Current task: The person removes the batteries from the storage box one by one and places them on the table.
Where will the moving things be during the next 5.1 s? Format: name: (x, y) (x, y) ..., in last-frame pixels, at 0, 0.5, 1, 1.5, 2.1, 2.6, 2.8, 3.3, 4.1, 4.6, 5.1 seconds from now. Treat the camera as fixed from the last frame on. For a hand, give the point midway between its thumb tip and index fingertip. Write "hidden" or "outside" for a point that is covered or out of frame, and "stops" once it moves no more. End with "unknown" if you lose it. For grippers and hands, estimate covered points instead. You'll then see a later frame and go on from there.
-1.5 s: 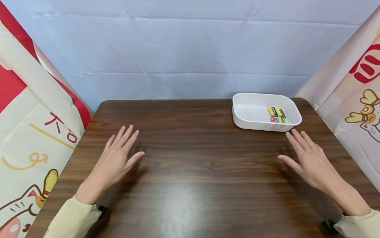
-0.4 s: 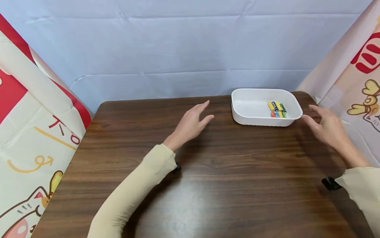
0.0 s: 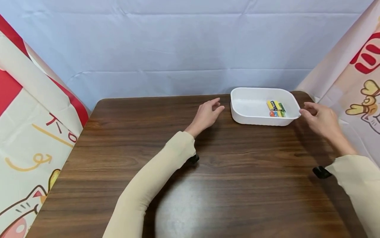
white plastic storage box: (265, 106) (265, 106) (265, 106) (264, 108) (260, 113) (256, 120) (254, 123) (249, 131) (243, 141) (240, 145) (239, 144)
left hand: (226, 102) (236, 99) (239, 101) (237, 102) (232, 106) (228, 113) (225, 116) (218, 124) (210, 136) stops
right hand: (307, 107) (303, 104) (302, 104) (301, 106) (297, 112) (295, 120) (293, 123) (289, 131) (283, 141) (281, 144) (279, 145)

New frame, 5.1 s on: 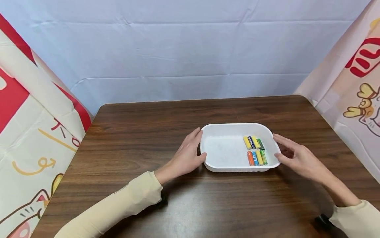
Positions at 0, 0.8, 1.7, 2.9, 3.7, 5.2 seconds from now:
orange battery: (251, 159) (251, 159) (251, 158) (245, 143) (185, 137) (178, 148)
left hand: (209, 141) (251, 151) (256, 159) (250, 146) (191, 139) (184, 148)

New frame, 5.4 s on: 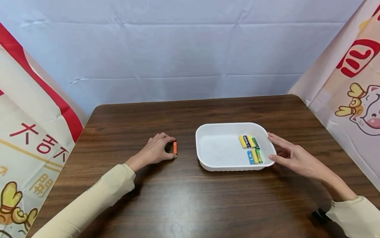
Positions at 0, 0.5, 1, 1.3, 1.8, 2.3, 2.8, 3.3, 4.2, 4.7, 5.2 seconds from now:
yellow battery: (243, 142) (243, 142) (243, 142) (243, 142) (243, 142) (242, 140) (243, 141) (243, 141) (220, 126) (177, 130) (164, 144)
left hand: (181, 147) (188, 136) (227, 129) (241, 131) (246, 138) (247, 145) (247, 145) (246, 146) (224, 131) (183, 133) (169, 145)

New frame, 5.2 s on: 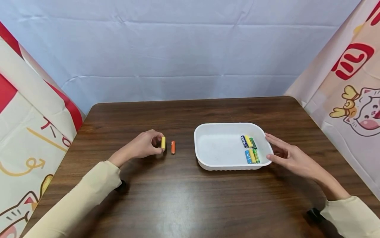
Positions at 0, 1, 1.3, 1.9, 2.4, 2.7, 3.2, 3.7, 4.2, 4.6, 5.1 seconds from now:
left hand: (168, 145) (170, 148) (170, 148) (170, 144) (190, 131) (214, 134) (242, 145) (253, 154) stops

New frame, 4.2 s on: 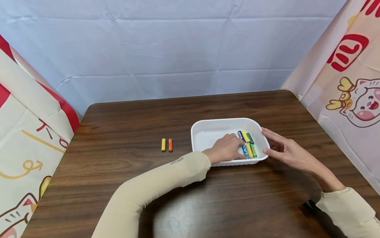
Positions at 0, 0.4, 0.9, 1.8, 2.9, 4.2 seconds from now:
light blue battery: (245, 151) (245, 151) (245, 150) (243, 143) (163, 135) (157, 147)
left hand: (250, 151) (251, 151) (250, 151) (246, 144) (169, 136) (162, 146)

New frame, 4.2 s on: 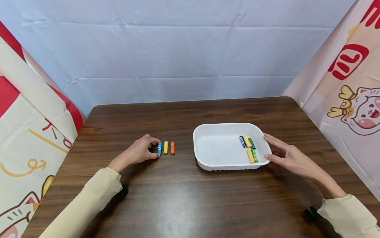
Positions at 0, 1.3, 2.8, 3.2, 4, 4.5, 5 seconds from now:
dark blue battery: (243, 141) (243, 141) (243, 141) (243, 140) (243, 139) (240, 137) (213, 130)
left hand: (164, 149) (199, 132) (248, 136) (247, 145) (247, 146) (244, 142) (218, 132)

